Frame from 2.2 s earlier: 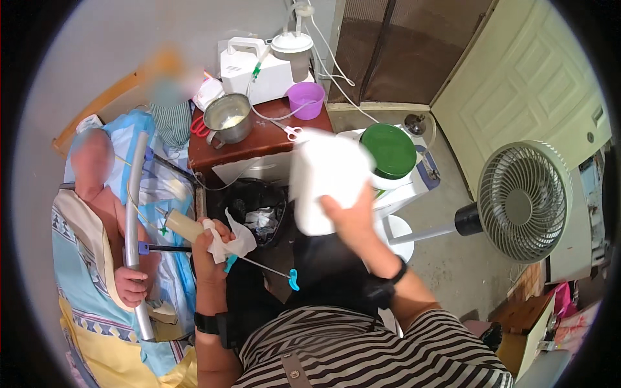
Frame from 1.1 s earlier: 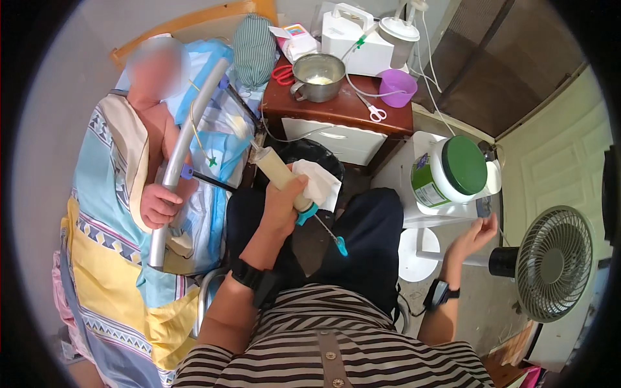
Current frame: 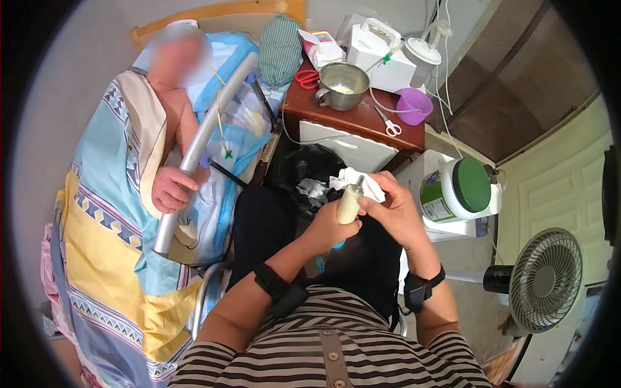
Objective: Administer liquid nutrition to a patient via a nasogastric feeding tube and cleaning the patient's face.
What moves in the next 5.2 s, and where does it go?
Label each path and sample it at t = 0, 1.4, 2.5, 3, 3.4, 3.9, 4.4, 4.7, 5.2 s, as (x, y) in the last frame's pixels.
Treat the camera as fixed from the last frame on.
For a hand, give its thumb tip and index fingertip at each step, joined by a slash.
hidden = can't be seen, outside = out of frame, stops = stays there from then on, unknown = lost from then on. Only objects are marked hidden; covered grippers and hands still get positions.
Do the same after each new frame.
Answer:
large feeding syringe with teal plunger: (346, 213) (337, 213) (339, 199) (354, 186) (335, 173) (323, 159) (343, 156) (355, 161) (342, 177)
crumpled white tissue: (359, 183) (337, 183) (316, 179) (297, 179) stops
yellow nasogastric tube with green connector: (218, 112) (218, 112) (218, 112) (217, 101) (219, 119) (229, 105) (230, 112) (233, 113) (238, 102)
left hand: (358, 224)/(359, 214) (354, 224)/(351, 220) (311, 167)/(309, 161) (244, 142)/(248, 144) (285, 160)/(296, 164) (297, 172)/(304, 180) (305, 172)/(312, 186) (282, 158)/(293, 166) (281, 157)/(287, 164)
right hand: (364, 198)/(361, 183) (351, 195)/(349, 188) (328, 199)/(324, 187) (348, 177)/(342, 173) (314, 176)/(318, 168) (301, 168)/(307, 155) (321, 158)/(328, 152) (340, 165)/(350, 146) (338, 186)/(338, 163)

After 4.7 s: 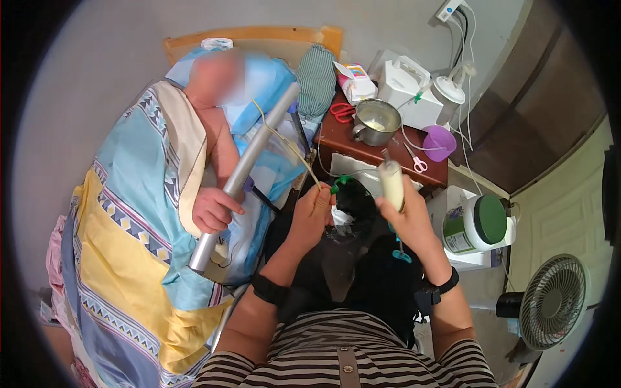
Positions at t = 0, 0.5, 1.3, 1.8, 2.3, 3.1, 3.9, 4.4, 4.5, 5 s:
large feeding syringe with teal plunger: (394, 198) (380, 211) (368, 229) (343, 187) (343, 138) (331, 138) (331, 139) (330, 143) (331, 144) (330, 150)
yellow nasogastric tube with green connector: (289, 144) (298, 135) (312, 127) (329, 88) (313, 75) (314, 85) stops
left hand: (327, 190)/(334, 198) (328, 190)/(330, 196) (328, 199)/(324, 204) (325, 145)/(339, 159) (347, 79)/(355, 97) (334, 86)/(341, 101) (334, 92)/(338, 106) (334, 99)/(337, 112) (335, 100)/(338, 113) (334, 105)/(337, 119)
right hand: (380, 200)/(389, 183) (375, 219)/(378, 199) (363, 238)/(366, 217) (331, 195)/(338, 179) (326, 150)/(328, 140) (317, 141)/(317, 142) (317, 150)/(316, 146) (315, 154)/(316, 152) (317, 156)/(317, 154) (315, 162)/(317, 159)

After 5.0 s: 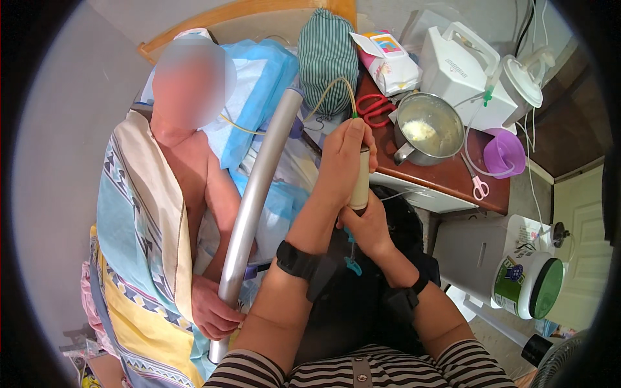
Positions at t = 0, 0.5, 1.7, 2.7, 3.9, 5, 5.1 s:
large feeding syringe with teal plunger: (359, 189) (356, 195) (355, 208) (353, 221) (344, 195) (424, 210) (421, 230)
yellow nasogastric tube with green connector: (320, 100) (315, 128) (318, 127) (316, 133) (273, 97) (326, 147) (320, 154)
left hand: (360, 119)/(367, 141) (354, 127)/(363, 149) (354, 147)/(361, 168) (354, 165)/(360, 183) (290, 116)/(325, 114) (361, 215)/(362, 223) (356, 221)/(357, 226)
right hand: (339, 203)/(342, 194) (336, 208)/(339, 201) (335, 221)/(341, 218) (335, 234)/(337, 225) (372, 233)/(379, 198) (400, 221)/(399, 210) (391, 240)/(396, 224)

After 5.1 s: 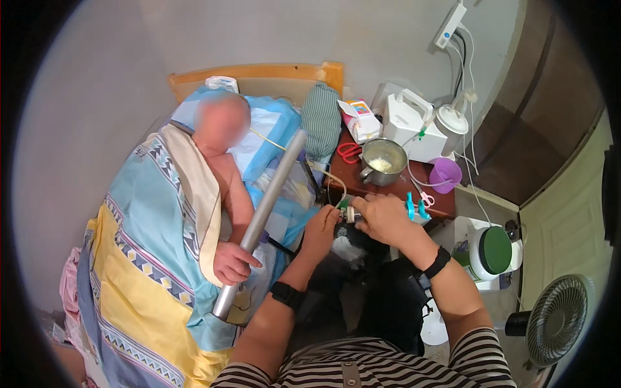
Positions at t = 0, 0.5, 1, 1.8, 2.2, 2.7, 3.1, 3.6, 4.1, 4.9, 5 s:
large feeding syringe with teal plunger: (378, 212) (387, 208) (363, 222) (365, 253) (372, 271) (372, 278) (374, 288) (377, 282) (375, 284) (366, 290) (358, 287)
yellow nasogastric tube with green connector: (315, 168) (319, 171) (318, 169) (302, 160) (294, 142) (289, 132) (313, 132) (283, 118) (293, 170) stops
left hand: (336, 210)/(337, 218) (333, 206)/(342, 221) (340, 207)/(349, 218) (321, 181)/(325, 192) (316, 135)/(320, 133) (284, 156)/(286, 144) (302, 145)/(295, 133) (281, 135)/(269, 127) (316, 209)/(305, 191) (379, 286)/(382, 274) (371, 284)/(374, 272)
right hand: (359, 220)/(362, 210) (370, 218)/(380, 209) (353, 201)/(352, 201) (355, 238)/(355, 240) (363, 259)/(363, 257) (363, 265)/(363, 264) (366, 274)/(366, 272) (371, 267)/(371, 265) (366, 271)/(366, 268) (464, 272)/(479, 258) (515, 264)/(526, 254)

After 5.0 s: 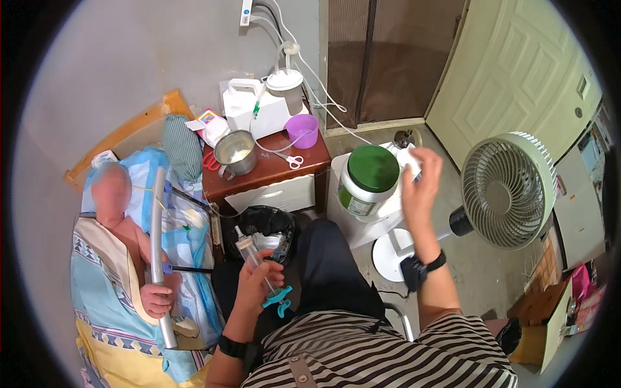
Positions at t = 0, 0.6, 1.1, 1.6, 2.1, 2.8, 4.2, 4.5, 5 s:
large feeding syringe with teal plunger: (259, 271) (257, 268) (265, 252) (253, 261) (214, 264) (207, 278) (203, 248) (211, 247) (215, 256)
white toilet paper roll: (408, 163) (424, 164) (302, 262) (278, 264) (283, 258) (281, 246) (416, 165) (382, 167) (382, 167)
folded white tissue sheet: hidden hidden hidden hidden (245, 268) (232, 310) (232, 255) (239, 250) (250, 256)
left hand: (265, 263)/(269, 251) (267, 262)/(266, 255) (283, 261)/(284, 243) (271, 258)/(275, 254) (224, 268)/(238, 242) (201, 294)/(219, 291) (213, 242)/(230, 225) (226, 243)/(233, 234) (230, 255)/(241, 240)
right hand: (408, 169)/(414, 153) (414, 171)/(430, 151) (342, 246)/(327, 193) (306, 217)/(280, 219) (311, 230)/(286, 243) (286, 237)/(289, 224) (410, 179)/(431, 169) (384, 231)/(383, 228) (275, 232)/(259, 248)

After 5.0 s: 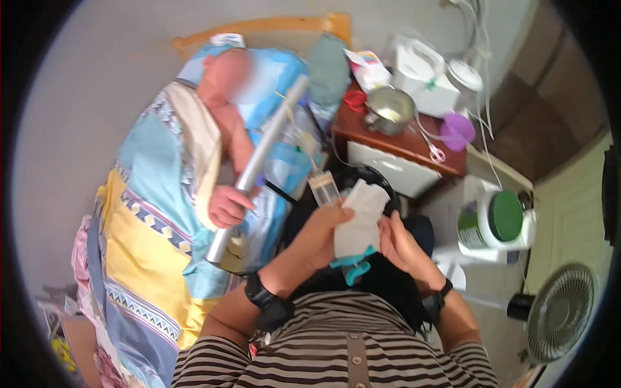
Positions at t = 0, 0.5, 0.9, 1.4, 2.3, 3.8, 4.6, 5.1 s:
large feeding syringe with teal plunger: (331, 202) (294, 179) (172, 205) (175, 207) (180, 206) stops
folded white tissue sheet: (360, 219) (354, 154) (243, 100) (266, 111) (240, 110) (258, 103) (241, 101) (256, 75)
left hand: (351, 212)/(366, 201) (313, 176)/(315, 178) (170, 195)/(186, 200) (174, 203)/(189, 204) (179, 201)/(193, 201) (181, 195)/(194, 200) stops
right hand: (394, 211)/(364, 213) (355, 156)/(352, 147) (249, 89)/(252, 86) (273, 109)/(274, 107) (245, 87)/(246, 89) (259, 92)/(263, 88) (241, 91)/(240, 94) (243, 85)/(246, 79)

